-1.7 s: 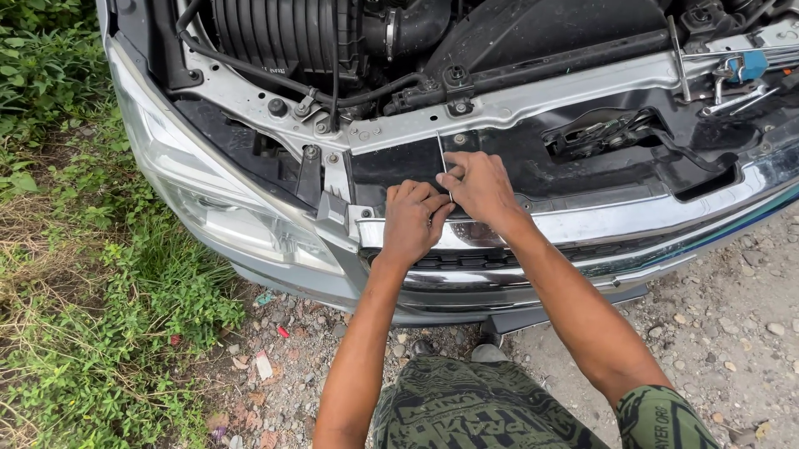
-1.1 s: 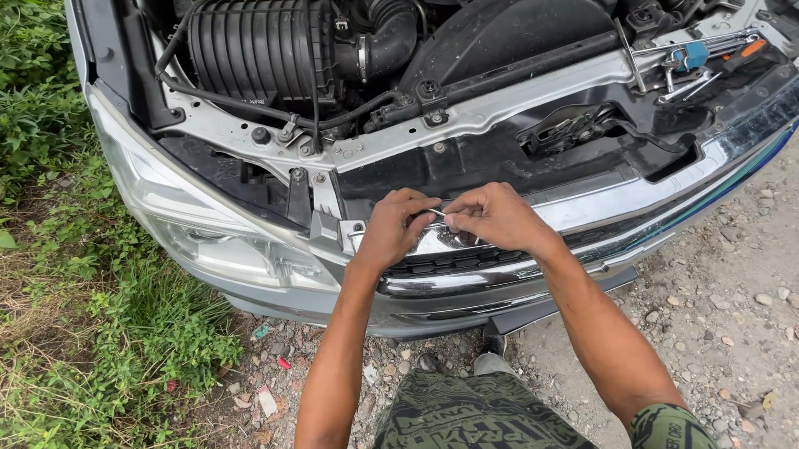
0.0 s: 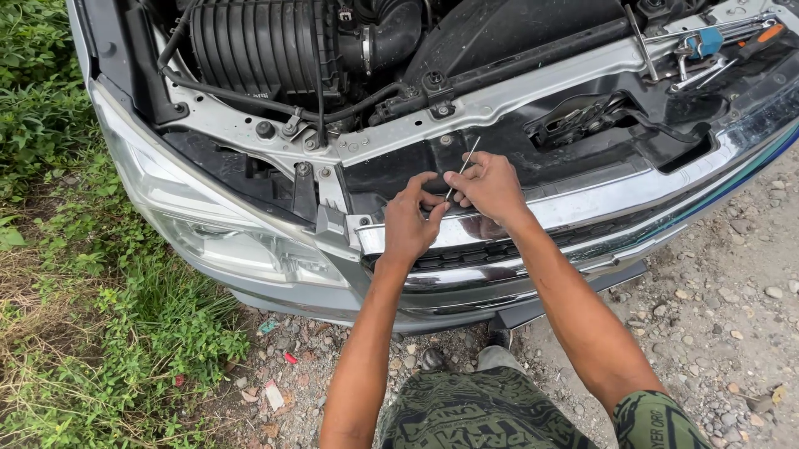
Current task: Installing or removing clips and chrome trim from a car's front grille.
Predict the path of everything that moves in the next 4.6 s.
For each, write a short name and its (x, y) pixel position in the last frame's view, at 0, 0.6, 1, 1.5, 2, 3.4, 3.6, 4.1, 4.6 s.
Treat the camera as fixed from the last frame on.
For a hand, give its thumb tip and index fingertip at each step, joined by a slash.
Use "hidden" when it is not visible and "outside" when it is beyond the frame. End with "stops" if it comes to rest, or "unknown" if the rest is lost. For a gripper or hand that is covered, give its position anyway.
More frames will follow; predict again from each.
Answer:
silver L-shaped hex key: (463, 168) (419, 240) (449, 234) (467, 170) (400, 212) (420, 241) (456, 243) (467, 206) (466, 212)
left hand: (447, 205)/(436, 175) (407, 194)/(413, 167) (452, 211)/(456, 197) (450, 208)/(434, 179) (386, 177)/(391, 160) (404, 189)/(412, 171) (441, 212)/(450, 202) (451, 207)/(453, 195) (445, 202)/(453, 190)
right hand: (449, 173)/(461, 159) (434, 230)/(423, 224) (448, 268)/(446, 246) (469, 179)/(475, 165) (427, 209)/(425, 209) (435, 229)/(433, 228) (453, 237)/(452, 231) (474, 209)/(466, 192) (472, 223)/(468, 218)

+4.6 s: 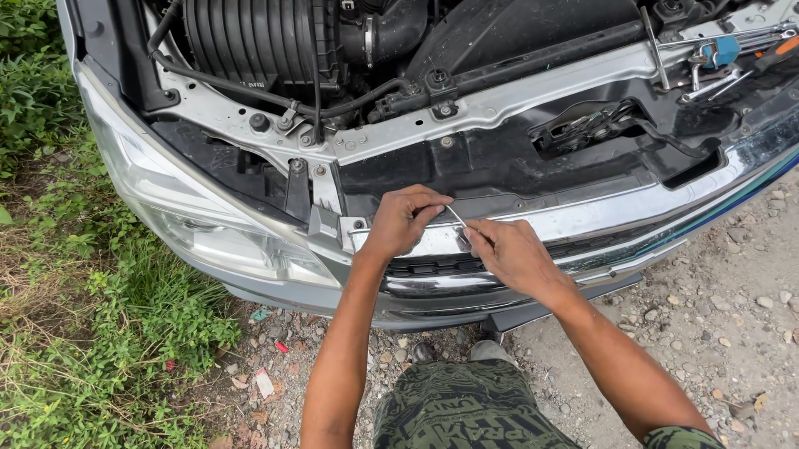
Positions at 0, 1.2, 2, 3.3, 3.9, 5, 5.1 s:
silver L-shaped hex key: (461, 221) (463, 204) (403, 226) (456, 215) (449, 183) stops
left hand: (440, 209)/(449, 198) (439, 212)/(443, 198) (399, 215)/(396, 191) (447, 193)/(456, 169) (446, 209)/(449, 195) stops
right hand: (467, 233)/(463, 227) (487, 208)/(481, 202) (423, 236)/(408, 232) (452, 223)/(447, 214) (444, 193)/(450, 168) (463, 179)/(448, 194) (434, 198)/(432, 177)

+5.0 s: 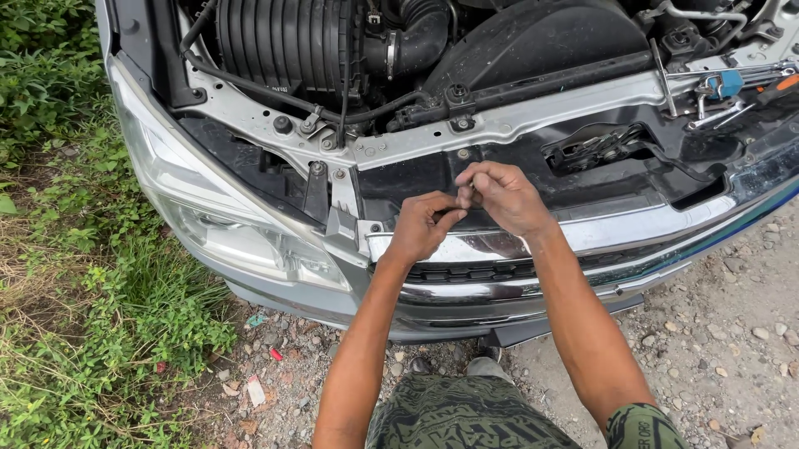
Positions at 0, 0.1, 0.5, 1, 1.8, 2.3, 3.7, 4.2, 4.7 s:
silver L-shaped hex key: (468, 192) (471, 189) (469, 196) (451, 206) (475, 198) (457, 207) (474, 190) (479, 217) (492, 218)
left hand: (464, 214)/(465, 205) (463, 214)/(464, 204) (462, 219)/(463, 210) (462, 221)/(462, 215) (468, 224)/(459, 220) (468, 218)/(466, 208) (460, 226)/(461, 213) (454, 226)/(449, 219) (454, 230)/(448, 223)
right hand: (486, 181)/(470, 194) (456, 197)/(454, 178) (485, 171)/(470, 158) (460, 183)/(446, 194) (504, 190)/(485, 174) (470, 191)/(455, 204) (487, 168)/(464, 167) (465, 227)/(463, 216) (487, 232)/(458, 220)

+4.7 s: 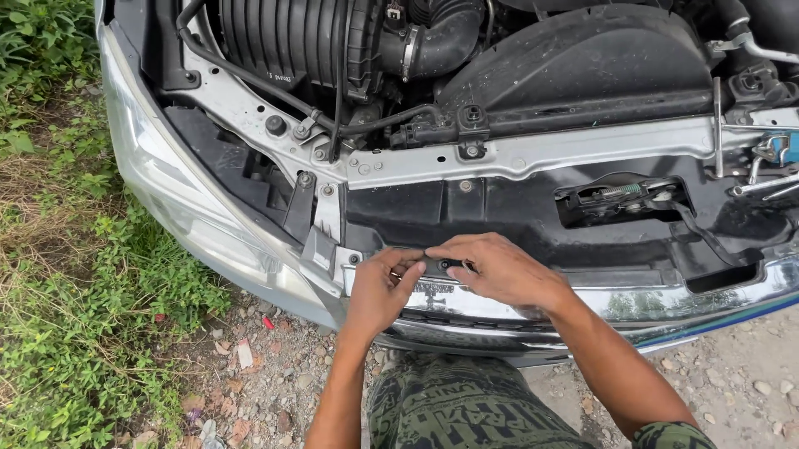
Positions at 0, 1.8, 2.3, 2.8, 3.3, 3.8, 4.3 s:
silver L-shaped hex key: (464, 263) (547, 173) outside outside hidden hidden hidden
small dark screw: (443, 263) (526, 173) outside outside hidden hidden hidden
left hand: (422, 266)/(420, 255) (411, 266)/(402, 253) unknown
right hand: (456, 277)/(428, 257) (522, 187)/(517, 176) outside outside (444, 251)/(444, 246) (435, 255)/(442, 248) (436, 264)/(438, 250)

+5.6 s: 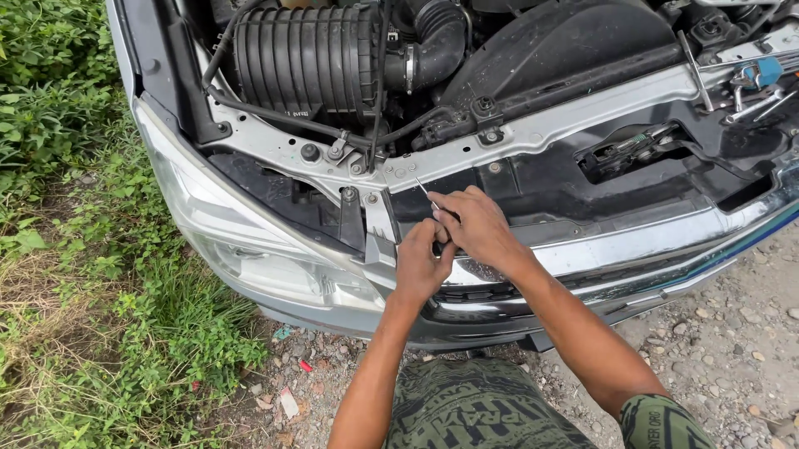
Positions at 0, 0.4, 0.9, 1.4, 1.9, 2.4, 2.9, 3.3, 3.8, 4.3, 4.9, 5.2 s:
silver L-shaped hex key: (427, 197) (434, 226) (476, 238) (480, 243) (483, 233) (488, 221) (455, 194) (422, 255) (444, 258) (482, 226) (433, 230) (446, 277)
left hand: (455, 247)/(439, 240) (408, 224)/(414, 210) (460, 234)/(467, 220) (455, 238)/(462, 225) (455, 237)/(460, 222) (457, 239)/(457, 234) (456, 242)/(446, 245) (408, 209)/(406, 204) (456, 231)/(463, 217) (461, 235)/(454, 217) (434, 213)/(427, 201) (455, 245)/(473, 216)
right hand: (442, 209)/(431, 193) (448, 265)/(430, 258) (490, 257)/(485, 244) (500, 251)/(493, 242) (510, 240)/(499, 234) (498, 216)/(498, 206) (451, 221)/(459, 190) (453, 250)/(435, 243) (444, 272)/(447, 250) (508, 236)/(496, 229) (454, 236)/(448, 230) (469, 266)/(457, 259)

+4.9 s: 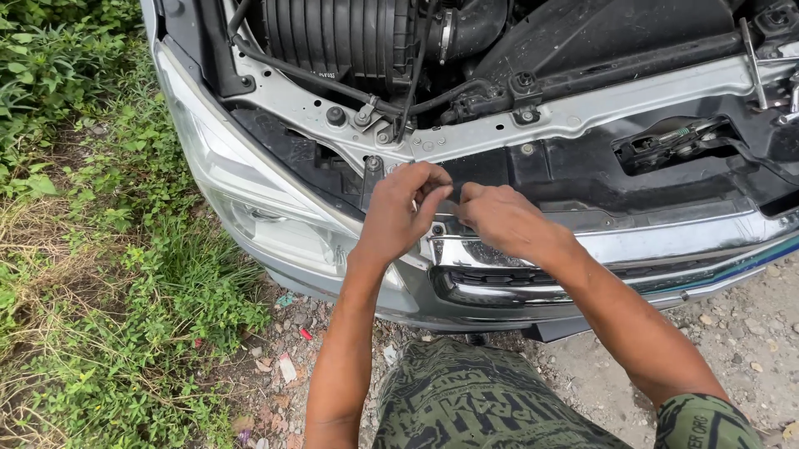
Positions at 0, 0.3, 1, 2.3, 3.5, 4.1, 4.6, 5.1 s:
silver L-shaped hex key: (447, 213) (456, 262) (517, 194) (498, 204) (483, 194) (480, 193) (483, 197) (475, 207)
left hand: (452, 197)/(445, 183) (468, 231)/(490, 203) (479, 223)/(461, 202) (491, 214)/(501, 201) (484, 218)/(487, 208) (480, 220)/(478, 215) (482, 221)/(478, 217) (487, 222)/(478, 221)
right hand: (468, 222)/(462, 215) (481, 254)/(469, 246) (483, 207)/(511, 224) (506, 199)/(506, 182) (488, 188)/(488, 173) (478, 199)/(497, 184) (485, 201)/(495, 186) (486, 211)/(473, 214)

